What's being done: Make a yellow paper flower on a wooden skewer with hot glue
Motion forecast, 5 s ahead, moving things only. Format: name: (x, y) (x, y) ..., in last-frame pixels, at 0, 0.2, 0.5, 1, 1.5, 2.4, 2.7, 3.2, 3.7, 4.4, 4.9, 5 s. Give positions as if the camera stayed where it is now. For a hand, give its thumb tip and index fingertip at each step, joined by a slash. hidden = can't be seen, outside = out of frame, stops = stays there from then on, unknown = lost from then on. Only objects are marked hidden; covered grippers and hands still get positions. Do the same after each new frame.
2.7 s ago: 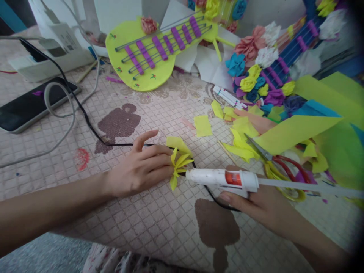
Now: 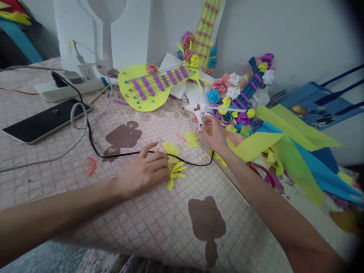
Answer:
left hand: (171, 173)/(170, 175) (170, 173)/(170, 176) (170, 173)/(170, 175) (170, 173)/(170, 175) (170, 173)/(170, 175) (171, 174)/(169, 173) (170, 172)/(168, 173) (170, 173)/(171, 171) (160, 150)/(162, 149) (154, 140)/(156, 139) (161, 153)/(168, 153) (163, 159)/(171, 160)
right hand: (203, 128)/(204, 117) (202, 135)/(199, 131) (182, 171)/(177, 172) (178, 172)/(176, 173) (212, 153)/(210, 157) (178, 176)/(178, 180) (178, 176)/(177, 177) (189, 172)/(187, 171) (208, 160)/(204, 159) (229, 153)/(223, 149) (224, 156)/(221, 161) (219, 159)/(217, 163)

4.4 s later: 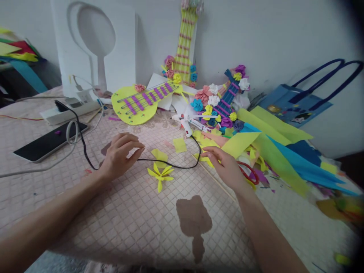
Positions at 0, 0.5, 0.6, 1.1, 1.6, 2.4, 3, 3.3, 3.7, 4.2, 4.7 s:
yellow paper flower: (160, 177) (160, 177) (160, 177) (163, 174) (178, 185) (173, 183) (171, 188) stops
wooden skewer: (217, 181) (217, 181) (217, 181) (217, 181) (217, 181) (217, 181) (218, 183) (218, 184) (213, 176) (208, 173) (194, 160)
small yellow paper square: (160, 155) (160, 155) (160, 155) (160, 155) (160, 155) (160, 155) (160, 155) (160, 155) (160, 155) (165, 148) hidden
small yellow paper petal: hidden (212, 164) (209, 167) (196, 160) hidden hidden hidden hidden hidden hidden hidden
left hand: (141, 149)/(143, 148) (147, 160)/(153, 159) (150, 165)/(156, 165) (159, 170)/(161, 172) (178, 174)/(180, 177) (168, 191)/(163, 191) (165, 180)/(166, 184) (162, 178)/(168, 180) (159, 166)/(167, 168) (162, 159)/(170, 158) (175, 163)/(177, 159)
right hand: (208, 155)/(204, 151) (203, 157)/(202, 162) (199, 160)/(198, 164) (195, 164)/(194, 169) (190, 178)/(184, 180) (186, 184)/(186, 186) (192, 185)/(193, 186) (214, 174)/(216, 177) (221, 178)/(223, 183) (215, 174)/(217, 177) (191, 165)/(192, 167)

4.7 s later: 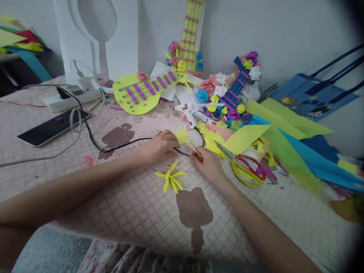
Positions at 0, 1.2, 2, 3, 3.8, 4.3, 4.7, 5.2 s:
wooden skewer: (196, 152) (193, 151) (193, 153) (186, 151) (187, 151) (186, 152) (188, 153) (187, 167)
small yellow paper square: hidden (162, 140) (162, 140) (162, 140) (162, 140) (172, 134) stops
left hand: (177, 153)/(179, 149) (150, 115)/(145, 123) (121, 82)/(117, 77) (177, 129)/(180, 131) (165, 133)/(163, 131) (171, 127)/(174, 119) (159, 139)/(160, 142) (160, 178)/(161, 168)
right hand: (193, 156)/(194, 158) (191, 153)/(192, 157) (190, 155)/(192, 158) (191, 160)/(189, 157) (191, 159)/(189, 156) (192, 160)/(189, 156) (195, 158)/(194, 160) (194, 170)/(191, 169)

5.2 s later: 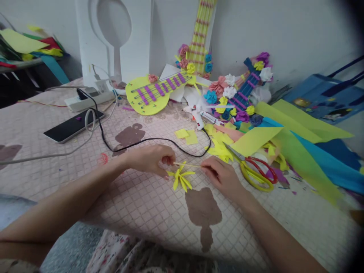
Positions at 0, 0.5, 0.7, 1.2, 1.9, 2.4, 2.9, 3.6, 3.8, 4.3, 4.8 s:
yellow paper flower: (180, 176) (180, 176) (181, 170) (178, 176) (179, 171) (180, 174) (180, 174) (181, 172) (182, 172) (186, 170) (186, 169)
wooden skewer: (196, 166) (194, 171) (196, 167) (194, 172) (187, 186) (185, 185) (180, 194) (186, 183) (187, 181) (189, 179) (190, 177)
left hand: (170, 176)/(172, 167) (171, 154)/(176, 153) (173, 161)/(170, 161) (171, 169)/(168, 169) (173, 169)/(168, 169) (172, 171)/(172, 168) (172, 175)/(174, 171) (168, 175)/(173, 177) (161, 174)/(173, 177) (179, 185)/(182, 181) (182, 180)/(183, 179)
right hand: (204, 170)/(201, 169) (201, 174)/(196, 172) (203, 171)/(198, 167) (200, 176)/(197, 175) (192, 189)/(185, 185) (192, 188)/(186, 184) (188, 196)/(182, 193) (192, 185)/(189, 183) (193, 184)/(191, 182) (194, 181)/(192, 180) (195, 181)/(193, 179)

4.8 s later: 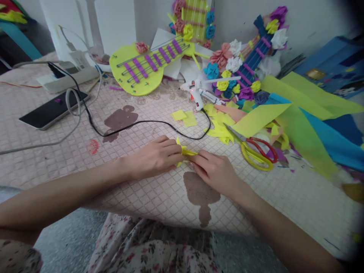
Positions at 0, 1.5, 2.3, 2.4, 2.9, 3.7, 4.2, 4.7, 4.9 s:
yellow paper flower: (184, 152) (184, 151) (183, 149) stops
wooden skewer: (188, 161) (188, 161) (188, 160) (188, 160) (188, 160) (225, 159) stops
left hand: (179, 163)/(180, 163) (180, 161)/(178, 162) (180, 160)/(179, 161) (180, 159)/(177, 161) (179, 158)/(173, 161) (178, 155)/(173, 158) (177, 155)/(173, 157) (178, 155)/(175, 158) (179, 156)/(177, 156)
right hand: (193, 164)/(191, 162) (192, 164)/(191, 163) (192, 163)/(190, 162) (192, 163)/(190, 162) (191, 163)/(189, 162) (186, 158)/(185, 159) stops

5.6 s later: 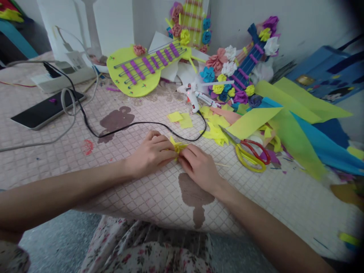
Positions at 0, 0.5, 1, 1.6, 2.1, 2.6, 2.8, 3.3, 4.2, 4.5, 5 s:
wooden skewer: (218, 165) (219, 165) (218, 165) (218, 166) (219, 166) (218, 164) (218, 163) (217, 163) (216, 164) (216, 165) (186, 160)
right hand: (181, 158)/(181, 160) (181, 158)/(180, 159) (181, 158)/(181, 160) (181, 159)/(182, 160) (181, 159)/(181, 161) (181, 159)/(181, 161) (180, 159)/(180, 161) (179, 160)/(180, 161) (180, 159)/(179, 161) (180, 161)/(180, 161) (189, 163)/(186, 163)

